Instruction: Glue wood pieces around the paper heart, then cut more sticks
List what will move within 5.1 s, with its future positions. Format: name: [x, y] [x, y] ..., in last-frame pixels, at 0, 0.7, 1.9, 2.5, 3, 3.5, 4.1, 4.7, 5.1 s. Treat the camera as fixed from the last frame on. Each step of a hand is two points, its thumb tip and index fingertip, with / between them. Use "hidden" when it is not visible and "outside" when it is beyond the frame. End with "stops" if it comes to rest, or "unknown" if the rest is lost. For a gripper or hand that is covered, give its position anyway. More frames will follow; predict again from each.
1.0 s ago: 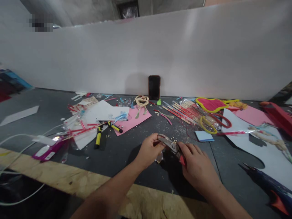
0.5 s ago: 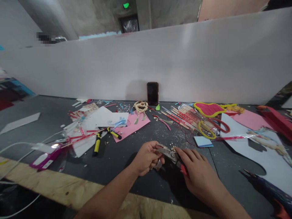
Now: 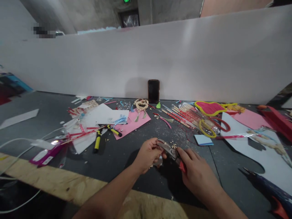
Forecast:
red-handled cutting pliers: [174, 155] [175, 158] [188, 145] [190, 146] [183, 148] [182, 151] [195, 145] [193, 140] [181, 150]
short thin wooden stick: [157, 147] [156, 155] [152, 131] [146, 147] outside [145, 187] [169, 142] [162, 138] [159, 138]
left hand: [165, 147]/[165, 147] [166, 153]/[160, 153] [157, 131]/[155, 134] [152, 148]/[150, 149] outside unknown
right hand: [185, 164]/[175, 149] [187, 165]/[174, 148] [188, 150]/[187, 143] [186, 149]/[194, 154] [181, 153]/[190, 157] [182, 155]/[189, 159] [190, 148]/[189, 151] [192, 155]/[189, 151] [189, 164]/[182, 160]

